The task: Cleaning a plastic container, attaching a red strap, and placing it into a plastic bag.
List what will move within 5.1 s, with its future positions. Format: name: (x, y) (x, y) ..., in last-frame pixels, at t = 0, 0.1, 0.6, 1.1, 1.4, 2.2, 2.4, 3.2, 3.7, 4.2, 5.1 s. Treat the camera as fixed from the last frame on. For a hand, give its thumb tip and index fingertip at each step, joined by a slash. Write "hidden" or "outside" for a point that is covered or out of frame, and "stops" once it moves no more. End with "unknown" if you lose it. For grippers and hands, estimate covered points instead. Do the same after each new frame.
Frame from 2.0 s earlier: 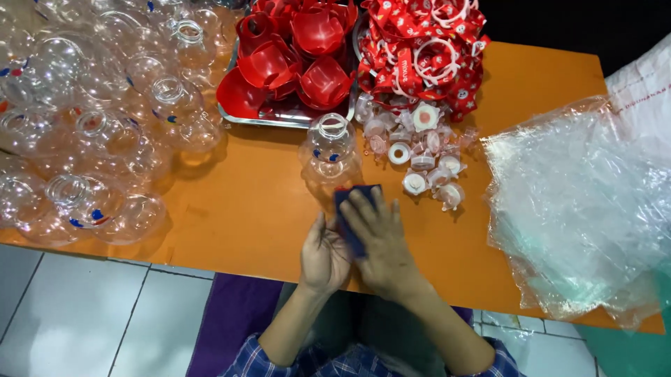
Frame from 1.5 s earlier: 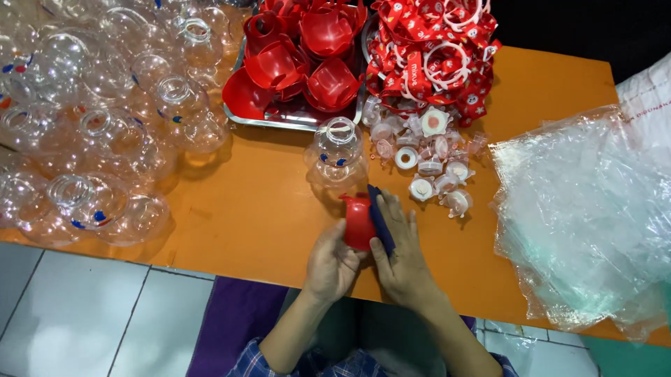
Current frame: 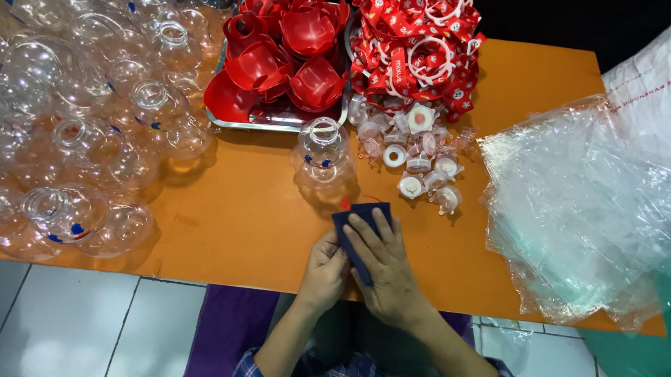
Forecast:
red curved plastic shell: (347, 213) (353, 232) (369, 238) (354, 228) (356, 223) (347, 221) (357, 227) (362, 251) (362, 243) (359, 238) (346, 235)
dark blue wiping cloth: (361, 235) (375, 224) (394, 215) (371, 219) (351, 240) (362, 232) (382, 219) (395, 257) (404, 250) (370, 266) (358, 213)
left hand: (352, 243)/(361, 233) (348, 241)/(359, 226) (354, 250)/(367, 241) (342, 235)/(359, 224) (324, 235)/(342, 221) (337, 228)/(349, 217) (339, 231)/(353, 222) (344, 236)/(342, 256) (388, 261)/(341, 209) (354, 250)/(362, 211) (323, 211)/(358, 211)
right hand: (353, 265)/(347, 227) (367, 253)/(370, 211) (395, 231)/(390, 199) (358, 246)/(371, 201) (333, 288)/(335, 235) (348, 268)/(355, 221) (372, 242)/(388, 202) (387, 249)/(369, 242) (404, 237)/(399, 214) (356, 258)/(358, 271) (350, 210)/(354, 206)

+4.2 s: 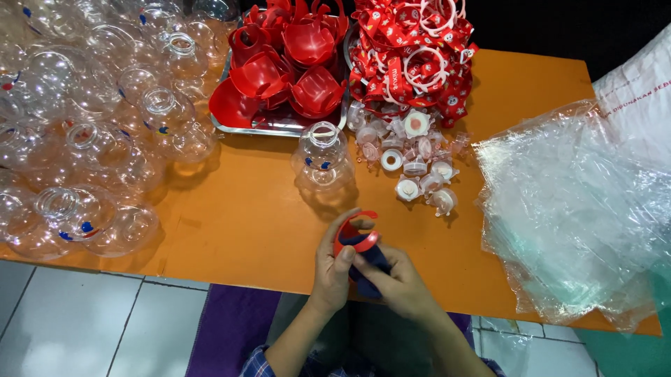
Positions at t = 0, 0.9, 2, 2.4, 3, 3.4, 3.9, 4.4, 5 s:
red curved plastic shell: (355, 237) (343, 235) (369, 182) (365, 176) (360, 186) (363, 188) (356, 195) (366, 180) (363, 183)
dark blue wiping cloth: (367, 264) (356, 214) (351, 198) (349, 193) (358, 201) (356, 216) (354, 190) (354, 198) (358, 202)
left hand: (351, 247)/(359, 211) (322, 212)/(355, 212) (361, 149)/(373, 171) (356, 151)/(368, 177) (358, 162)/(379, 176) (364, 163)/(385, 181) (358, 158)/(379, 177) (355, 154)/(378, 174) (357, 159)/(376, 178)
right hand: (354, 257)/(355, 269) (347, 211)/(351, 207) (361, 236)/(346, 193) (350, 208)/(341, 192) (366, 214)/(361, 199) (360, 229)/(350, 218) (357, 199)/(351, 178) (355, 215)/(351, 195) (355, 214)/(348, 196)

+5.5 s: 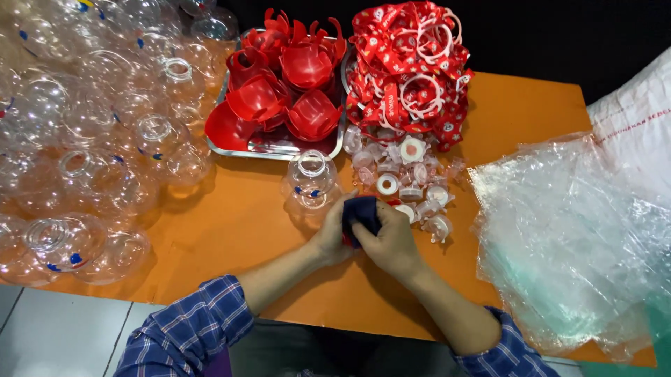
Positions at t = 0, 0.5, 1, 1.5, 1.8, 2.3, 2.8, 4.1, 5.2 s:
red curved plastic shell: (354, 224) (355, 215) (358, 212) (352, 215) (361, 212) (360, 221) (357, 217) (356, 219) (363, 217)
dark blue wiping cloth: (361, 217) (363, 226) (353, 217) (358, 208) (357, 220) (380, 205) (366, 215) (363, 222) (361, 223)
left hand: (357, 192)/(373, 208) (354, 186)/(376, 199) (348, 184)/(366, 199) (346, 186)/(370, 196) (346, 186)/(368, 198) (346, 186)/(376, 195) (349, 189)/(372, 195) (357, 189)/(369, 206) (360, 185)/(369, 209)
right hand: (355, 219)/(355, 218) (374, 234)/(366, 221) (359, 226)/(348, 199) (363, 219)/(356, 190) (368, 238)/(348, 213) (393, 208)/(383, 191) (374, 234)/(362, 208) (377, 220)/(378, 204) (373, 205)/(389, 198)

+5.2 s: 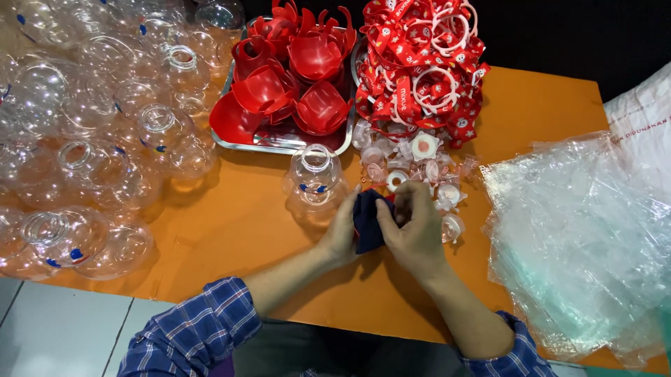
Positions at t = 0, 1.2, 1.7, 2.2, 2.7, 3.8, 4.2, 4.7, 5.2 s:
red curved plastic shell: (371, 214) (381, 213) (377, 207) (368, 208) (385, 211) (391, 206) (384, 208) (371, 223) (383, 223)
dark blue wiping cloth: (369, 220) (364, 222) (369, 223) (383, 213) (363, 208) (439, 203) (408, 204) (383, 205) (416, 198)
left hand: (368, 180)/(377, 206) (356, 185)/(396, 207) (355, 185)/(397, 209) (355, 184)/(380, 191) (354, 185)/(395, 203) (367, 190)/(394, 200) (368, 187)/(383, 189) (369, 194)/(376, 195) (372, 196)/(379, 205)
right hand: (381, 202)/(398, 194) (338, 269)/(351, 217) (340, 276)/(354, 220) (331, 274)/(366, 212) (331, 272)/(353, 203) (417, 203)/(414, 205) (410, 201)/(404, 177) (372, 219)/(370, 188) (428, 199)/(413, 201)

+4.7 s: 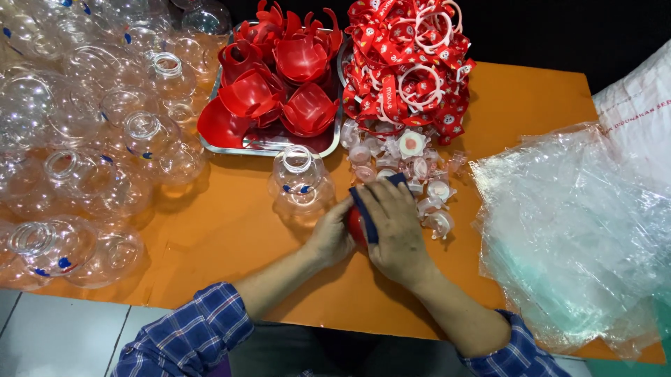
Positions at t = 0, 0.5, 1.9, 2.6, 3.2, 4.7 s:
red curved plastic shell: (362, 222) (374, 222) (373, 219) (357, 200) (355, 194) (366, 221)
dark blue wiping cloth: (370, 203) (403, 196) (392, 196) (372, 199) (366, 199) (392, 218)
left hand: (359, 193)/(366, 194) (362, 195)/(370, 204) (387, 236)/(392, 238) (361, 220)/(375, 209) (319, 189)/(359, 187) (334, 199)/(357, 228)
right hand: (360, 218)/(357, 187) (415, 197)/(401, 198) (396, 213)/(386, 171) (351, 247)/(357, 189) (352, 229)/(337, 200) (396, 194)/(380, 199)

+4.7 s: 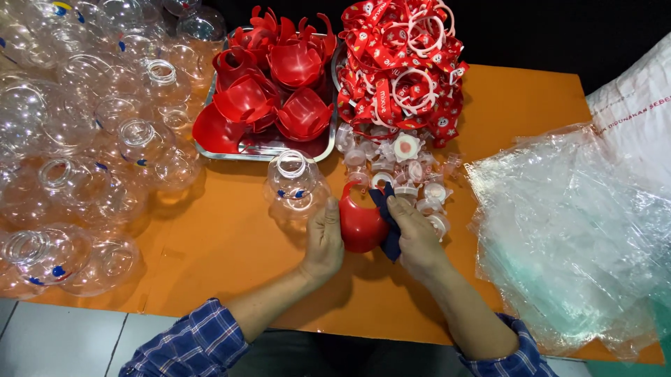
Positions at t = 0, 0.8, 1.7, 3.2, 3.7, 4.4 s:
red curved plastic shell: (362, 223) (374, 232) (361, 205) (374, 214) (361, 223) (363, 218)
dark blue wiping cloth: (388, 220) (411, 186) (357, 218) (406, 205) (384, 222) (395, 219)
left hand: (330, 201)/(353, 230) (352, 208)/(358, 244) (350, 194)/(357, 218) (354, 198)/(368, 203) (336, 192)/(346, 218) (375, 228)/(356, 192)
right hand: (391, 196)/(376, 201) (425, 184)/(399, 194) (351, 235)/(349, 204) (408, 196)/(386, 195) (384, 203)/(365, 209) (398, 195)/(385, 201)

